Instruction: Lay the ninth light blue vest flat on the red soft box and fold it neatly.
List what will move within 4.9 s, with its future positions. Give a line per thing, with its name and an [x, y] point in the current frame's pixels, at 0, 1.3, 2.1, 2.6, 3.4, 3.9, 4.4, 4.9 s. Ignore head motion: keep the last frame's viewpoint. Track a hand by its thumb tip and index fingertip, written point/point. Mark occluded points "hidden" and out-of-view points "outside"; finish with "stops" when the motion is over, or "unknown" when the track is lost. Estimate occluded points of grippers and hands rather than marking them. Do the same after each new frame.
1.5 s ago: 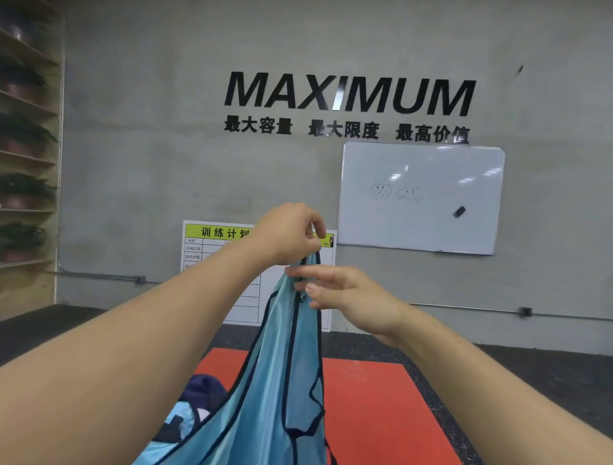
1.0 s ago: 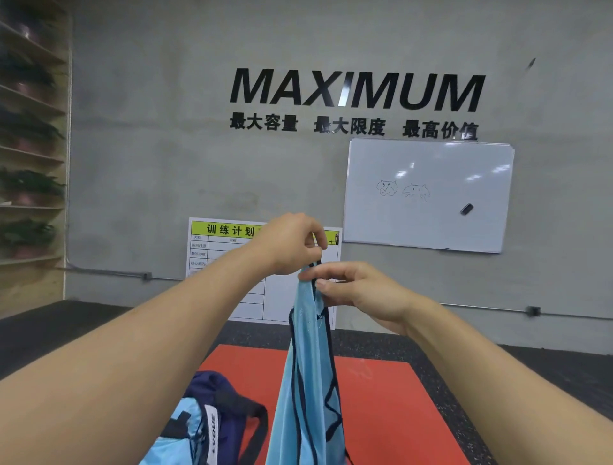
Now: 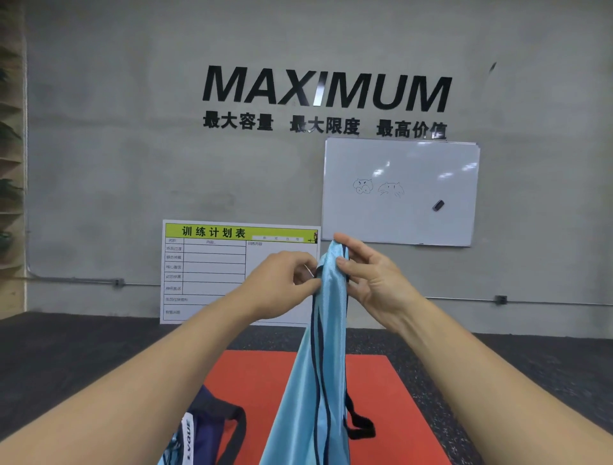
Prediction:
light blue vest with black trim: [316, 393] [323, 407] [308, 416] [293, 427] [341, 419] [358, 414] [392, 424] [369, 432]
left hand: [322, 278]/[319, 281] [326, 268]/[327, 245] [315, 253]/[315, 264] [316, 259]/[305, 266] [321, 339]/[322, 330] [290, 351]/[298, 346] [253, 314]/[250, 330] [246, 302]/[252, 284]
right hand: [334, 264]/[331, 239] [344, 267]/[334, 242] [326, 275]/[318, 266] [313, 287]/[301, 281] [375, 261]/[367, 252] [423, 232]/[416, 222] [468, 251]/[462, 243] [459, 254]/[453, 245]

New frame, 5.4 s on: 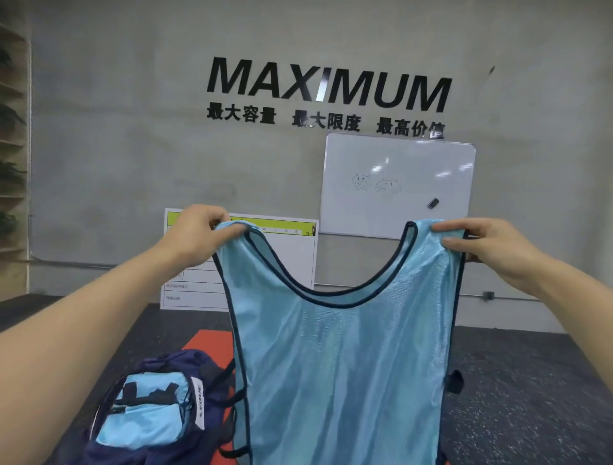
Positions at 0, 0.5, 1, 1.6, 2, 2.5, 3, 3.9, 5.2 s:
light blue vest with black trim: [340, 393] [334, 445] outside [319, 454] [308, 423] [297, 428] [298, 431] [300, 432] [303, 436]
left hand: [246, 224]/[225, 238] [233, 245]/[237, 248] [242, 302]/[269, 299] [260, 346]/[269, 348] [275, 326]/[275, 317] [278, 388]/[270, 378] [275, 419]/[267, 410] outside outside
right hand: [443, 242]/[433, 229] [442, 277]/[423, 268] [425, 322]/[407, 310] [386, 360]/[366, 350] [362, 336]/[351, 327] [312, 390]/[315, 381] [325, 411]/[330, 401] outside/[313, 454] outside

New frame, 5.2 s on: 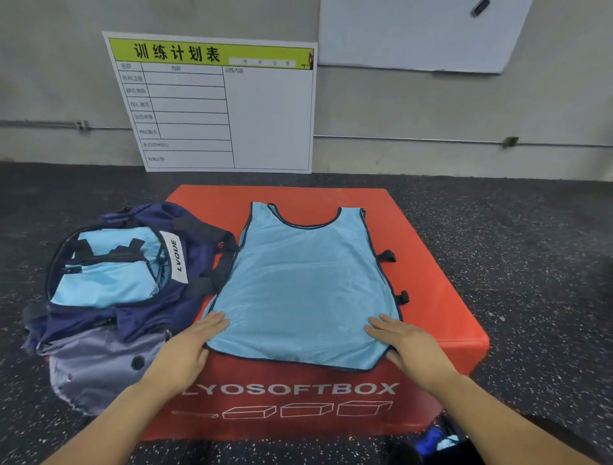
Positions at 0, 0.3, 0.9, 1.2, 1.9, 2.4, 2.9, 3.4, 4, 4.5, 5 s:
light blue vest with black trim: [305, 286] [310, 285] [318, 275] [321, 277] [316, 268] [317, 285] [319, 284] [329, 313] [326, 287] [323, 277] [322, 277]
left hand: [194, 350]/[226, 320] [217, 333]/[226, 329] [249, 279]/[237, 292] [253, 282]/[257, 277] [230, 286]/[249, 279] [248, 310]/[263, 306] [240, 317]/[258, 289] [236, 338]/[262, 312] [247, 280]/[264, 257] [259, 251]/[272, 233] [264, 244]/[275, 225]
right hand: [387, 352]/[367, 328] [417, 342]/[399, 342] [404, 283]/[404, 296] [402, 283]/[399, 268] [432, 290]/[410, 268] [394, 308]/[383, 303] [412, 325]/[388, 286] [433, 365]/[400, 319] [415, 296]/[396, 257] [395, 263]/[384, 236] [395, 258]/[389, 237]

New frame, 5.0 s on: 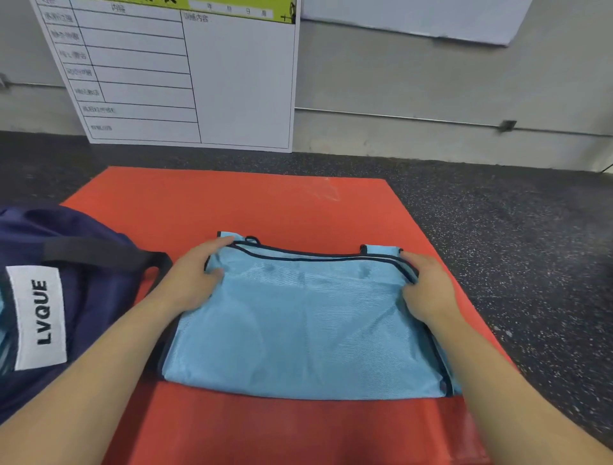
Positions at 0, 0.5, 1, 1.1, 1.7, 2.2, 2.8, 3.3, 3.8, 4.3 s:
light blue vest with black trim: [306, 321] [306, 322] [306, 317] [306, 321] [319, 326] [323, 332] [323, 331] [326, 329] [324, 332] [320, 331]
left hand: [218, 269]/[235, 240] [270, 298]/[263, 267] [293, 320]/[285, 295] [272, 317]/[263, 282] [168, 345]/[157, 315] [180, 347]/[192, 320] [180, 346]/[198, 327] [167, 346]/[200, 332] [176, 347]/[201, 322] [158, 320]/[183, 301]
right hand: [412, 290]/[403, 257] [338, 291]/[342, 269] [306, 313]/[308, 284] [332, 308]/[336, 280] [277, 350]/[279, 310] [195, 376]/[195, 335] [201, 374]/[191, 339] [199, 375]/[191, 341] [202, 371]/[191, 332] [199, 376]/[193, 329]

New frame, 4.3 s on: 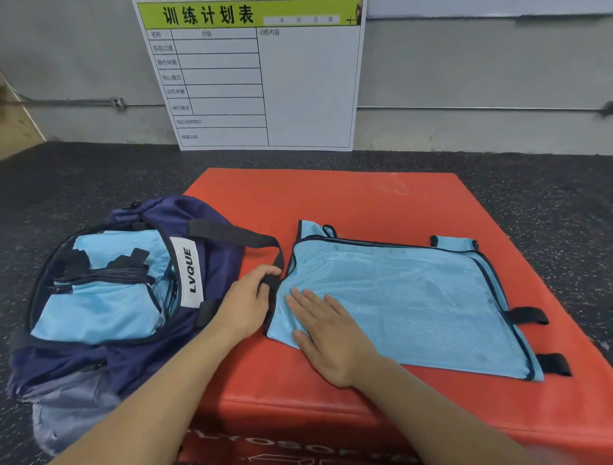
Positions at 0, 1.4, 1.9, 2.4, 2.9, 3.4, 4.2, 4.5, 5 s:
light blue vest with black trim: [395, 305] [401, 304] [386, 302] [387, 301] [415, 309] [448, 335] [438, 310] [438, 306] [440, 310]
left hand: [262, 286]/[279, 273] [296, 306]/[296, 280] [326, 316]/[313, 278] [331, 325]/[319, 291] [321, 330]/[312, 306] [305, 352]/[307, 308] [278, 309]/[273, 285] [276, 317]/[275, 285] [311, 341]/[309, 299]
right hand: [297, 328]/[289, 293] [298, 328]/[290, 299] [410, 307]/[406, 281] [454, 283]/[458, 266] [510, 303]/[521, 286] [408, 348]/[399, 306] [299, 278]/[311, 256] [308, 295]/[310, 272] [384, 377]/[377, 331]

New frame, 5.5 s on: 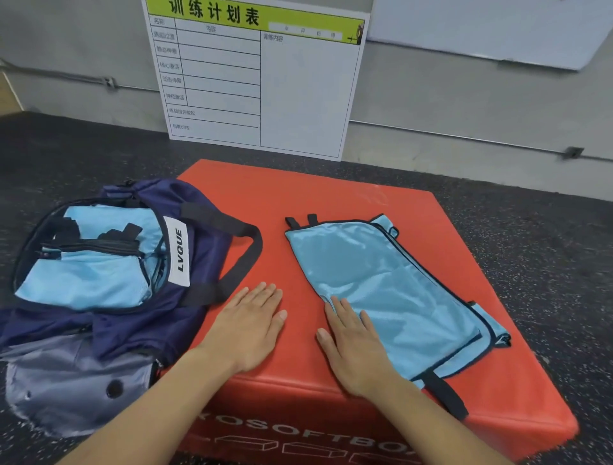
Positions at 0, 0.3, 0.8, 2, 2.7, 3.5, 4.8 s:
light blue vest with black trim: [388, 292] [368, 284] [346, 278] [349, 288] [350, 290] [346, 310] [340, 331]
left hand: [282, 312]/[283, 282] [274, 307]/[270, 288] [281, 317]/[286, 288] [261, 364]/[278, 340] [282, 334]/[293, 334] [282, 326]/[292, 319] [263, 341]/[284, 318]
right hand: [321, 326]/[328, 298] [288, 293]/[306, 271] [303, 291]/[301, 269] [437, 385]/[415, 359] [419, 371]/[406, 356] [418, 336]/[400, 316] [405, 372]/[392, 329]

